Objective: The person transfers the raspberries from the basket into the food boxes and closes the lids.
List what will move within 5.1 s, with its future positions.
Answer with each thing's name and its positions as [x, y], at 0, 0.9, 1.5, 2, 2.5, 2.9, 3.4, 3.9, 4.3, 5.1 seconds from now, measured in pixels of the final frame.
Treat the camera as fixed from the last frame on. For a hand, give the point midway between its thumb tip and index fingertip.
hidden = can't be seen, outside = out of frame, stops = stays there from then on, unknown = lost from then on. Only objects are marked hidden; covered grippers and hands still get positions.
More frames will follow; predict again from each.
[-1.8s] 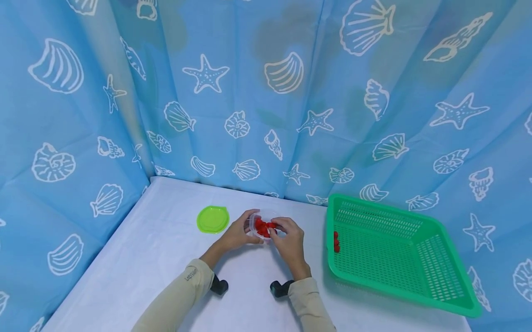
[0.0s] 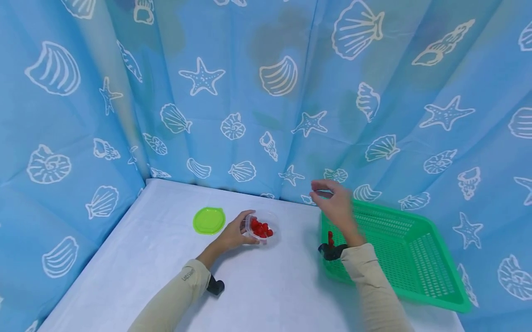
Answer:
red raspberry: [330, 234] [330, 234] [331, 236] [330, 231] [332, 226] [331, 227] [333, 218] [333, 206] [321, 196] [293, 208]
right hand: [313, 188] [335, 225] [331, 229] [329, 228] [330, 224] [330, 224] [331, 217] [331, 204] [320, 195] [294, 205]

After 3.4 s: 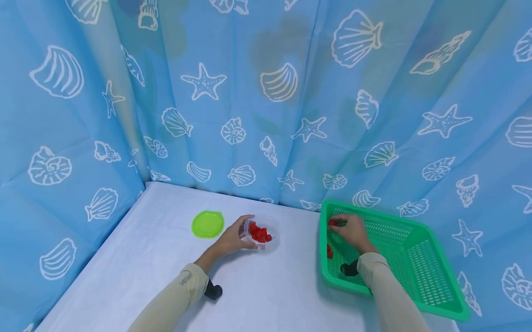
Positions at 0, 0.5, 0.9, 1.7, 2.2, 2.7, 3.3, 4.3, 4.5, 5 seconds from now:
red raspberry: [332, 223] [332, 211] [320, 200] [292, 213] [276, 226] [270, 229] [265, 226] hidden hidden hidden
right hand: [330, 222] [330, 209] [319, 200] [293, 209] [277, 222] [271, 225] [266, 222] [266, 221] [274, 212] [325, 194]

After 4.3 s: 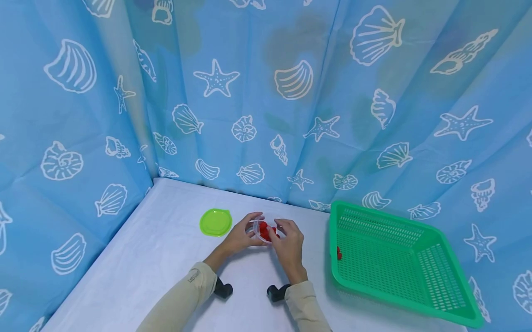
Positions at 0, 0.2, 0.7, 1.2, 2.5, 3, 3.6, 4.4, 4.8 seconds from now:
red raspberry: [338, 250] [338, 250] [338, 250] [338, 250] [339, 248] [339, 236] [339, 237] [344, 224] [343, 217]
right hand: [275, 220] [284, 212] [338, 196] [343, 227] [338, 241] [338, 232] [339, 235] [344, 222] [343, 215]

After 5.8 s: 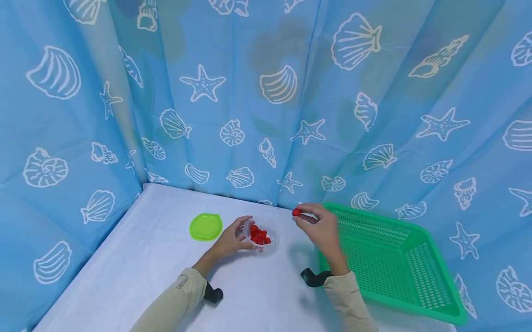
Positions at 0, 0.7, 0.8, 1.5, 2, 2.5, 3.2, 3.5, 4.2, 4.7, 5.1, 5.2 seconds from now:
red raspberry: [296, 212] [269, 225] [267, 228] [259, 229] [259, 230] [259, 231] hidden hidden hidden hidden hidden hidden
red raspberry: [328, 253] [328, 253] [328, 253] [328, 253] [328, 253] [328, 253] [328, 253] [328, 253] [328, 253] [328, 250] [331, 237] [330, 237]
right hand: [297, 211] [271, 222] [268, 224] [260, 225] [259, 226] [259, 227] [300, 206] [327, 208] [328, 239] [328, 244] [331, 232] [331, 233]

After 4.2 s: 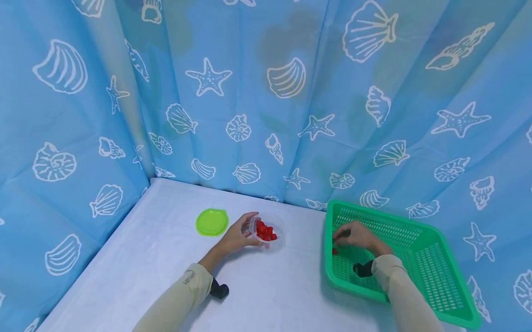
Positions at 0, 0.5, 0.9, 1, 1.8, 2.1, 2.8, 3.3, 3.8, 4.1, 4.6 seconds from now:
red raspberry: [335, 251] [335, 249] [338, 236] [337, 236] [338, 234] [342, 228] [337, 207] [318, 203] [285, 218] [277, 224] [271, 230]
right hand: [335, 238] [335, 242] [338, 230] [338, 231] [339, 233] [341, 227] [337, 205] [318, 202] [288, 212] [279, 220] [273, 226]

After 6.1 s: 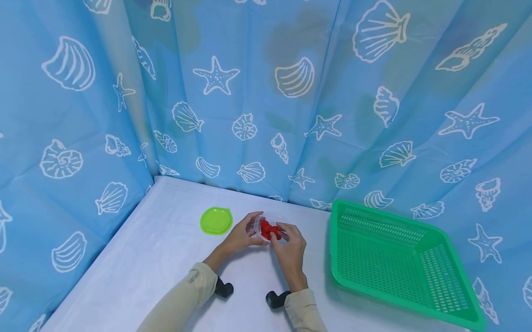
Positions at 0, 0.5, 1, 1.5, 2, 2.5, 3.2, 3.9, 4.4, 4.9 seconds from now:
lime green lid: [216, 221] [216, 221] [216, 221] [216, 221] [216, 222] [212, 228] [222, 215] [225, 211] stops
left hand: [269, 224] [265, 221] [228, 200] [204, 203] [203, 203] [206, 214] [208, 213] [216, 208] [213, 198] [211, 199]
right hand: [277, 225] [277, 217] [245, 210] [228, 224] [231, 219] [230, 219] [226, 221] [234, 215] [241, 209] [238, 208]

